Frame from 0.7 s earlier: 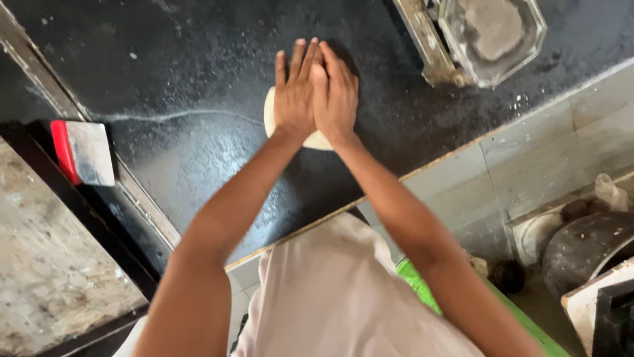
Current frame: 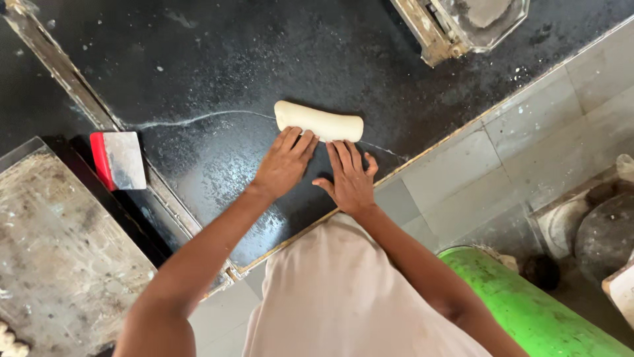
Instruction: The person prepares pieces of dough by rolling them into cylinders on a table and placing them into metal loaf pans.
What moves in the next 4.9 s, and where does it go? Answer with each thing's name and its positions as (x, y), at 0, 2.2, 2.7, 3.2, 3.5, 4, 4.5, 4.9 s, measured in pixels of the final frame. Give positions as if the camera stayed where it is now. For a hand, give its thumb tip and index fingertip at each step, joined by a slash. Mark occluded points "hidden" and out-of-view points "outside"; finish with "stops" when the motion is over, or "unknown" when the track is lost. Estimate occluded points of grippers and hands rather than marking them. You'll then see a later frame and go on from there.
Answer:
pale dough piece: (319, 122) (306, 27) (297, 78) (303, 75) (301, 76) (410, 142) outside outside
left hand: (308, 156)/(316, 133) outside (305, 76)/(297, 49) (288, 112)/(255, 83) (267, 95)/(235, 84) (366, 150)/(354, 101) outside outside

